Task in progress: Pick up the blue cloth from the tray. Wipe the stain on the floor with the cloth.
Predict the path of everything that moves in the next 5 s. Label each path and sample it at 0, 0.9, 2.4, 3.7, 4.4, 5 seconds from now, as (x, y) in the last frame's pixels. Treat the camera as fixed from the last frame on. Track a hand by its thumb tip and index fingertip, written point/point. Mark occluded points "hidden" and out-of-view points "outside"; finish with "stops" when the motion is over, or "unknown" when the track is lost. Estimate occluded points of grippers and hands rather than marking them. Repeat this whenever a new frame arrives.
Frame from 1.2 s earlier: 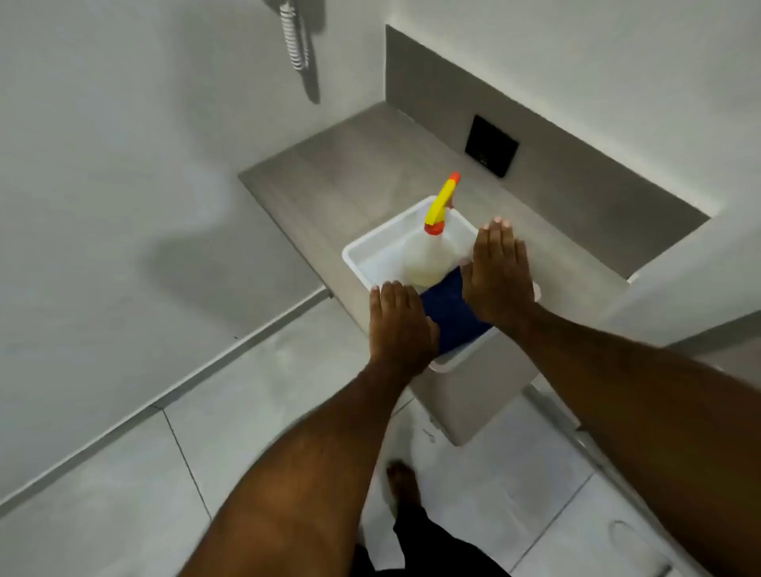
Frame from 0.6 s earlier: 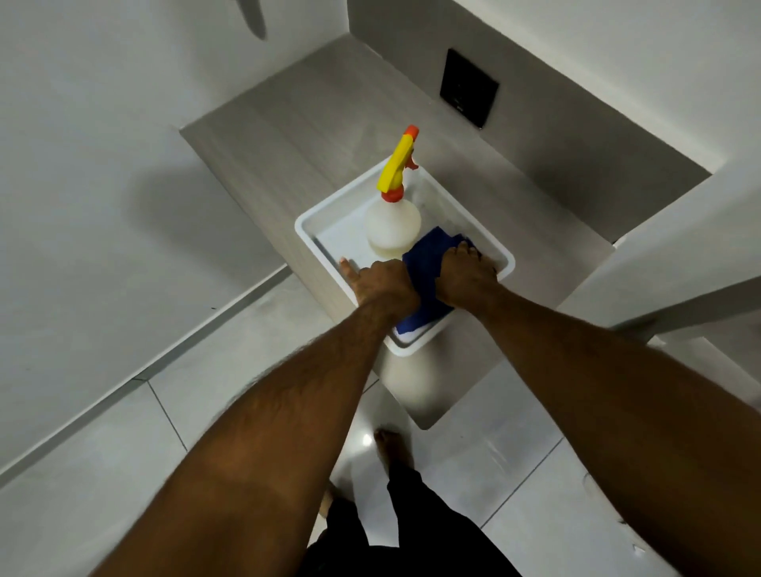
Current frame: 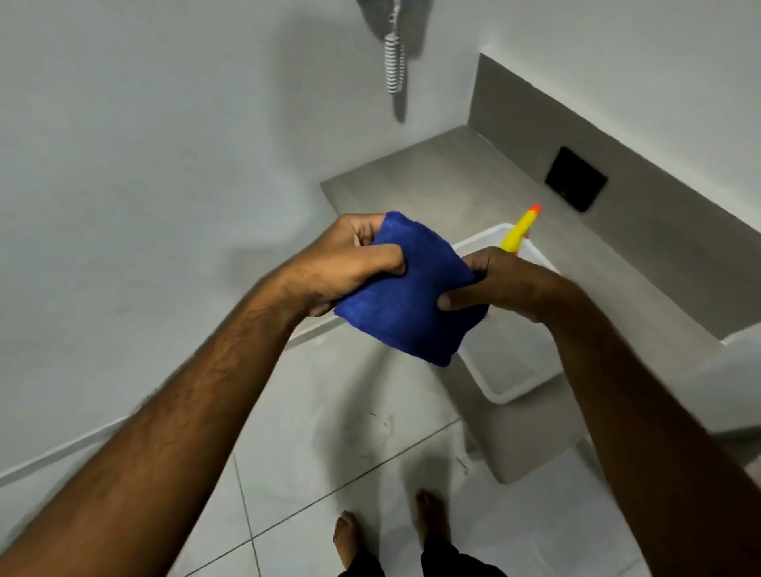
blue cloth: (414, 289) (370, 385) (373, 432) (354, 432) (383, 450) (373, 449)
left hand: (396, 267)/(414, 261) (311, 393)/(293, 375) (340, 469)/(319, 439) (333, 472)/(310, 435) stops
right hand: (442, 307)/(438, 296) (368, 383)/(367, 375) (364, 458)/(351, 433) (342, 455)/(332, 433) (377, 473)/(360, 455) (367, 471)/(353, 455)

